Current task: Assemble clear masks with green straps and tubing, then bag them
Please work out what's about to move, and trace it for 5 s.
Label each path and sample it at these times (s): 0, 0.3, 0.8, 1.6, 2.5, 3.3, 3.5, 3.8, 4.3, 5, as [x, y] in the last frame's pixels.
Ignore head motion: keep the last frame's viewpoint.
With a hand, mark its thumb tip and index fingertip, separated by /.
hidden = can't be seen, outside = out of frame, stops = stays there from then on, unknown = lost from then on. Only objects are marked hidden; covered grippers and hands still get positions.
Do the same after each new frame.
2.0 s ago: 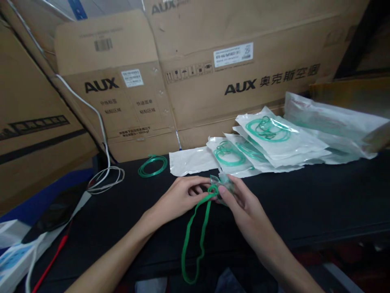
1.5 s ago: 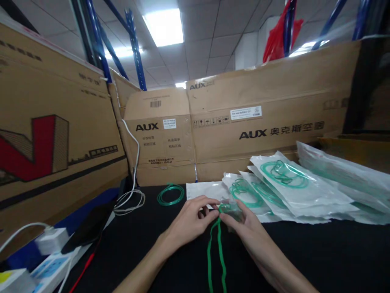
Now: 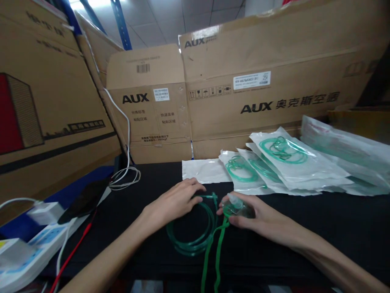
clear mask with green strap: [236, 207] [230, 215] [223, 227] [225, 238] [223, 231] [221, 245] [222, 243] [222, 242] [224, 240] [233, 183]
coiled green tubing: [191, 225] [192, 226] [192, 226] [192, 232] [190, 235] [199, 224] [200, 226] [197, 223] [199, 222] [193, 228]
left hand: [201, 200]/[205, 193] [206, 196]/[207, 199] [205, 198]/[205, 200] [210, 198]/[211, 198] [203, 201]/[208, 198] [194, 201]/[194, 197] [198, 202]/[197, 198] [208, 201]/[209, 195] [204, 194]/[201, 195] [211, 209]/[213, 208]
right hand: [227, 219]/[220, 209] [226, 228]/[214, 218] [223, 240]/[206, 222] [228, 255]/[205, 227] [224, 242]/[203, 220] [228, 261]/[204, 234] [226, 259]/[204, 231] [226, 257]/[205, 232] [227, 257]/[204, 224] [225, 190]/[221, 179]

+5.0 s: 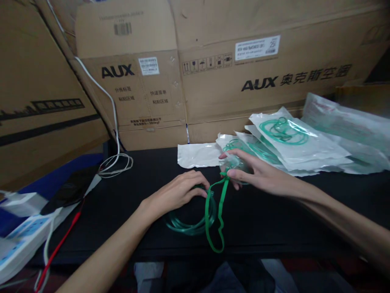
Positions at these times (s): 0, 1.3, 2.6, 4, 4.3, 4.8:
clear mask with green strap: [233, 165] [234, 184] [229, 190] [227, 190] [227, 182] [240, 155]
coiled green tubing: [190, 212] [191, 210] [195, 213] [183, 222] [192, 219] [204, 176]
left hand: [208, 193]/[211, 192] [208, 185]/[208, 182] [212, 187]/[211, 186] [196, 198]/[197, 191] [196, 191]/[201, 189] [200, 155]/[200, 160]
right hand: [225, 173]/[220, 162] [220, 188]/[222, 191] [217, 185]/[220, 195] [217, 207]/[211, 191] [217, 202]/[215, 179] [225, 155]/[227, 145]

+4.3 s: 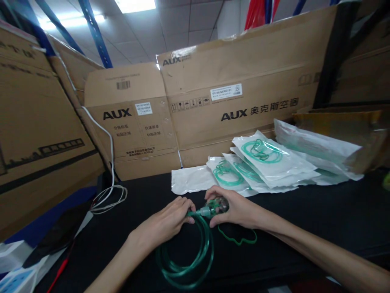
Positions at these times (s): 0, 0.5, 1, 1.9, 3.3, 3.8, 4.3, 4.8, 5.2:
clear mask with green strap: [216, 207] [224, 180] [209, 162] [217, 171] [230, 160] [234, 158] [227, 163] [222, 166] [222, 166]
coiled green tubing: [186, 251] [195, 203] [207, 193] [211, 198] [222, 187] [224, 188] [223, 194] [220, 199] [220, 201]
white and clear pouch: [193, 179] [193, 179] [193, 179] [193, 179] [191, 178] [183, 188] [178, 188] stops
left hand: [189, 219]/[194, 216] [190, 183]/[191, 187] [198, 180]/[199, 180] [205, 184]/[206, 190] [194, 188]/[195, 192] [198, 192]/[193, 187] [194, 199]/[192, 197] [193, 202]/[192, 198] [188, 194]/[190, 196]
right hand: [209, 229]/[206, 204] [210, 181]/[213, 170] [204, 173]/[206, 171] [203, 178]/[206, 181] [219, 169]/[220, 165] [221, 168]/[220, 166] [216, 171]/[217, 171] [211, 178]/[213, 177] [211, 178]/[213, 178]

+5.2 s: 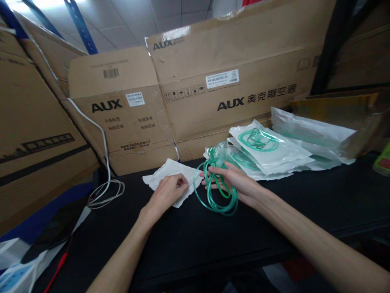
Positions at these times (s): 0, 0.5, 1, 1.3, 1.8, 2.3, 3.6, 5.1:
clear mask with green strap: [218, 155] [209, 166] [202, 173] [199, 175] [202, 178] [204, 178] [196, 187] [174, 183]
coiled green tubing: [217, 190] [214, 199] [213, 209] [214, 217] [215, 223] [215, 222] [207, 217] [185, 193]
white and clear pouch: [173, 180] [170, 180] [177, 173] [181, 171] [182, 170] [179, 171] [185, 180] [181, 194]
left hand: [185, 186]/[187, 187] [184, 180]/[185, 179] [189, 173]/[190, 176] [189, 171]/[190, 174] [193, 173]/[195, 172] [199, 178]/[202, 174] [208, 201]/[208, 190] [212, 186]/[213, 186]
right hand: [207, 168]/[209, 168] [202, 178]/[203, 177] [196, 189]/[195, 186] [193, 197]/[192, 191] [195, 198]/[196, 196] [195, 196]/[194, 183] [201, 193]/[198, 192] [189, 193]/[187, 189]

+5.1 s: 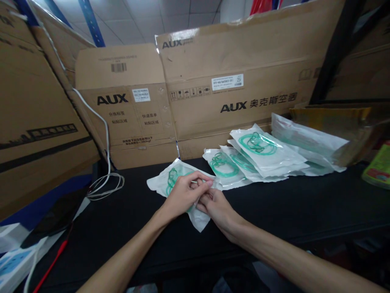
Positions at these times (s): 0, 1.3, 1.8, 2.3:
clear mask with green strap: [175, 179] [187, 184] [185, 178] [255, 112]
coiled green tubing: [186, 189] [192, 205] [191, 197] [278, 126]
white and clear pouch: [183, 189] [192, 208] [191, 199] [278, 126]
right hand: [190, 189]/[187, 185] [222, 237]/[216, 227] [211, 214]/[202, 195] [313, 147]/[297, 127]

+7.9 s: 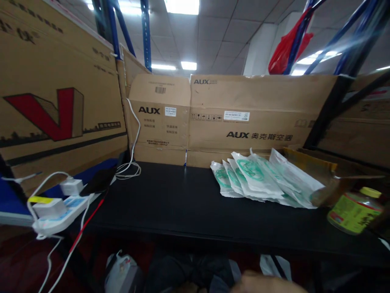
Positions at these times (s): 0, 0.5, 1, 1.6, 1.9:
pouch with green mask set: [297, 175] hidden hidden [187, 163] [191, 174]

